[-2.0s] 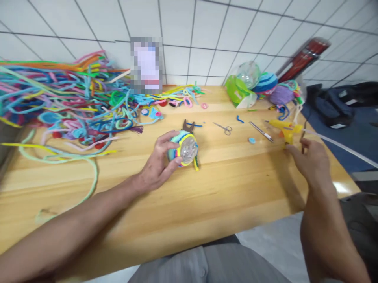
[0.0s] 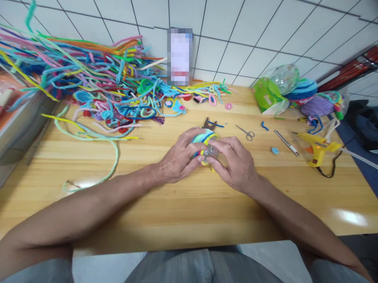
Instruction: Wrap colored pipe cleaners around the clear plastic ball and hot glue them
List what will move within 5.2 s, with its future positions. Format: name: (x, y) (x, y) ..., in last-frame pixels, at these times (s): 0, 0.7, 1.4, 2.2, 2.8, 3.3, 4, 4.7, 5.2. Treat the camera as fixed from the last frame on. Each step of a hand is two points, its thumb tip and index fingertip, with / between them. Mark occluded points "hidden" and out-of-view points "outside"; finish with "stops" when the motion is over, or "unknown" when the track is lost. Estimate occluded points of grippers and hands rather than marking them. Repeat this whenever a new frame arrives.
left hand: (203, 159)/(209, 150) (202, 159)/(210, 148) (203, 158)/(210, 148) (202, 152)/(210, 146) (204, 153)/(206, 139) (205, 152)/(208, 140) (205, 154)/(206, 144) stops
right hand: (208, 157)/(205, 142) (207, 157)/(205, 142) (207, 158)/(206, 142) (206, 158)/(207, 142) (205, 158)/(207, 144) (204, 161)/(206, 146) (204, 163)/(203, 149) (207, 166)/(205, 150) (211, 163)/(215, 153)

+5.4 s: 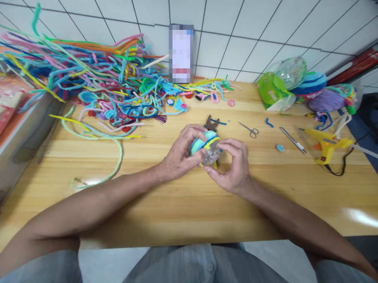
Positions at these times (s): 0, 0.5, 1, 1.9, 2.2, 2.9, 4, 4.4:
left hand: (209, 151)/(207, 143) (208, 149)/(205, 139) (209, 154)/(208, 139) (207, 154)/(211, 134) (207, 154)/(210, 135) (205, 158)/(208, 137) (206, 157)/(209, 137) (207, 156)/(208, 136)
right hand: (203, 164)/(217, 144) (203, 160)/(215, 136) (203, 160)/(218, 137) (203, 158)/(219, 134) (203, 158)/(218, 134) stops

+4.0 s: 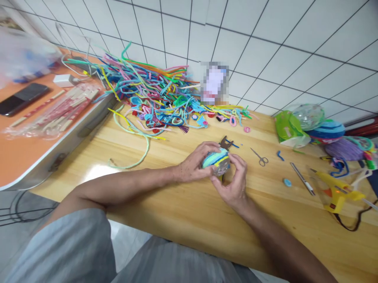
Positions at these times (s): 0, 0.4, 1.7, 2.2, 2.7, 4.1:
right hand: (210, 174)/(229, 155) (210, 170)/(229, 154) (248, 104)/(246, 120) (206, 102)/(213, 115) (176, 109)/(179, 114) (191, 102)/(197, 94)

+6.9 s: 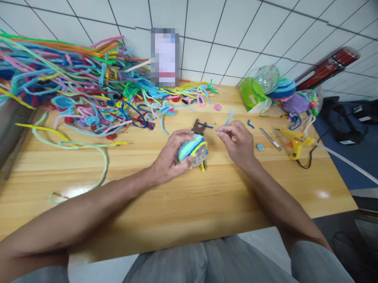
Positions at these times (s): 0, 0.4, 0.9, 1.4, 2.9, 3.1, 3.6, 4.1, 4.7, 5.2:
light blue pipe cleaner: (227, 123) (225, 124) (220, 126) (218, 124) (215, 126) (215, 126) (203, 144) (211, 133) (213, 132) (214, 132)
left hand: (193, 159)/(196, 141) (193, 158)/(196, 140) (193, 159)/(197, 140) (194, 159)/(196, 140) (193, 159)/(197, 156) stops
right hand: (218, 131)/(216, 132) (209, 145)/(203, 146) (205, 150)/(196, 154) (203, 151)/(197, 153) (203, 148)/(198, 149) (202, 148)/(201, 149) (206, 142)/(205, 144) (261, 112)/(270, 112) (201, 149)/(199, 144) (226, 127)/(226, 131)

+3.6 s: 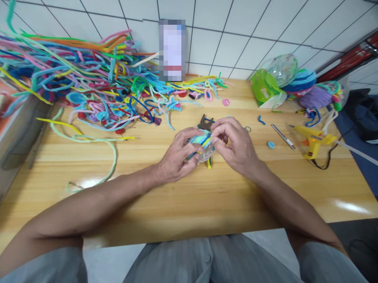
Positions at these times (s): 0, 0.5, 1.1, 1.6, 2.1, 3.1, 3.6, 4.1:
light blue pipe cleaner: (210, 140) (218, 129) (221, 127) (221, 128) (216, 131) (208, 141) stops
right hand: (213, 137)/(212, 140) (275, 106)/(285, 106) (207, 145)/(206, 140) (235, 123)/(235, 127) (291, 153)/(291, 166) (209, 139)/(211, 141) (209, 138)/(210, 142) (210, 137)/(209, 139)

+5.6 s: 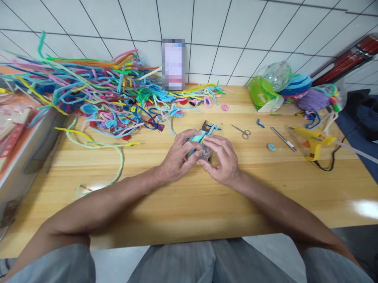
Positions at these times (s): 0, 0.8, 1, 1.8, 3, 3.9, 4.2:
clear plastic ball wrapped in pipe cleaners: (200, 147) (196, 150) (195, 151) (194, 157) (193, 158) (197, 156) (196, 156)
light blue pipe cleaner: (211, 130) (207, 133) (206, 132) (204, 135) (198, 139) (202, 150) (201, 153)
left hand: (198, 154)/(202, 150) (200, 154)/(197, 137) (198, 154)/(196, 137) (194, 159)/(184, 137) (197, 165)/(189, 142) (201, 160)/(194, 140) (200, 163)/(198, 144)
right hand: (199, 158)/(201, 140) (198, 164)/(204, 146) (195, 164)/(201, 148) (195, 163)/(197, 148) (197, 170)/(199, 153) (207, 155)/(201, 148) (203, 151)/(204, 150)

